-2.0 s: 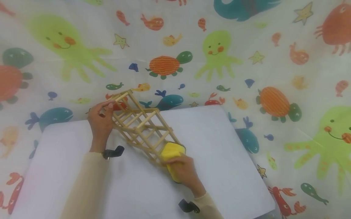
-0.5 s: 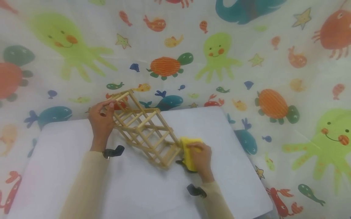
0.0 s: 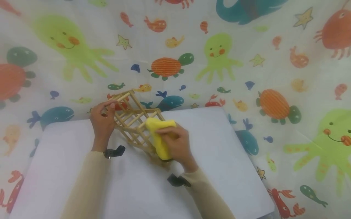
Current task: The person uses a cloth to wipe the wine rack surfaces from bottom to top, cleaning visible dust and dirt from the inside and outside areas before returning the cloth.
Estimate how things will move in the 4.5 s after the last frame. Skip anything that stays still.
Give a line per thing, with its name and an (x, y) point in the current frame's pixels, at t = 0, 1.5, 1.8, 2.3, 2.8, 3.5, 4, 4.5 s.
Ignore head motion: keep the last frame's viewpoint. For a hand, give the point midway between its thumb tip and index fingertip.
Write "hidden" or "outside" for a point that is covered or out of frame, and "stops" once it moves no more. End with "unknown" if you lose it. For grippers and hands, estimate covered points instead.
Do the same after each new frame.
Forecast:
yellow cloth with dark trim: (160, 136) (177, 165) (191, 154) (173, 158) (185, 148) (182, 126) (172, 137) (168, 137)
right hand: (155, 132) (173, 171) (194, 147) (168, 160) (187, 136) (178, 120) (166, 133) (164, 138)

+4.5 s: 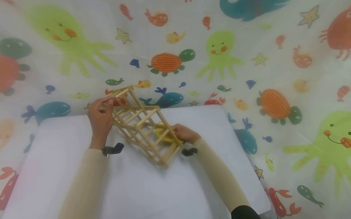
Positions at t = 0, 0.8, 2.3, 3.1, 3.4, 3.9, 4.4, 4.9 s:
wooden lattice wine rack: (144, 125) (142, 125) (143, 126) (141, 125) (139, 122) (137, 122) (139, 123) (140, 123)
yellow cloth with dark trim: (166, 134) (173, 138) (163, 148) (158, 173) (168, 161) (176, 150) (179, 142) (175, 142)
left hand: (109, 98) (108, 97) (107, 97) (105, 101) (106, 105) (109, 114) (118, 119) (116, 112)
right hand: (162, 136) (168, 131) (161, 149) (153, 169) (162, 159) (171, 148) (175, 138) (172, 136)

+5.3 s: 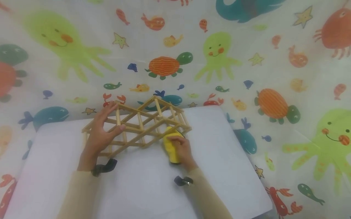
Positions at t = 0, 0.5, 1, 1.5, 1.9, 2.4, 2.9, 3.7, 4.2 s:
yellow cloth with dark trim: (172, 145) (174, 144) (178, 147) (170, 147) (188, 146) (205, 133) (190, 132) (189, 133) (182, 138)
right hand: (167, 140) (171, 137) (179, 141) (168, 141) (193, 141) (209, 131) (187, 134) (188, 133) (179, 138)

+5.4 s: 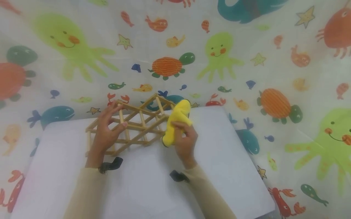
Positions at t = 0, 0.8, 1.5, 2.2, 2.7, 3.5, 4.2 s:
yellow cloth with dark trim: (176, 121) (153, 131) (147, 136) (129, 121) (136, 119) (141, 119) (164, 110)
right hand: (172, 125) (144, 138) (142, 140) (122, 125) (130, 122) (136, 127) (168, 111)

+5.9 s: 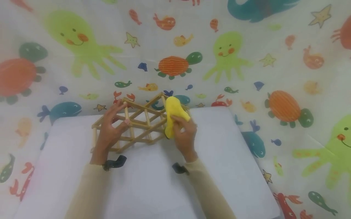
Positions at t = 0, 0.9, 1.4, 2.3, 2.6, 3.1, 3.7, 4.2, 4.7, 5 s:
yellow cloth with dark trim: (182, 115) (190, 121) (195, 124) (164, 133) (163, 133) (159, 131) (159, 135) (146, 127) (154, 130) (144, 131)
left hand: (124, 112) (123, 113) (123, 112) (123, 111) (121, 109) (101, 124) (93, 136) (91, 140) stops

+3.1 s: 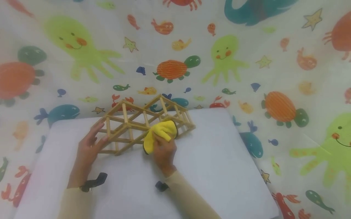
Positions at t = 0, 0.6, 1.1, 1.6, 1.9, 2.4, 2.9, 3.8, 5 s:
yellow cloth with dark trim: (159, 134) (160, 138) (146, 131) (155, 134) (145, 134) (159, 140) (152, 139) (121, 150) (127, 148)
left hand: (101, 129) (93, 141) (90, 145) (89, 145) (88, 145) (90, 144) (89, 144) (89, 147) (89, 147)
right hand: (153, 137) (153, 139) (138, 135) (145, 139) (137, 138) (156, 146) (142, 143) (110, 156) (125, 147)

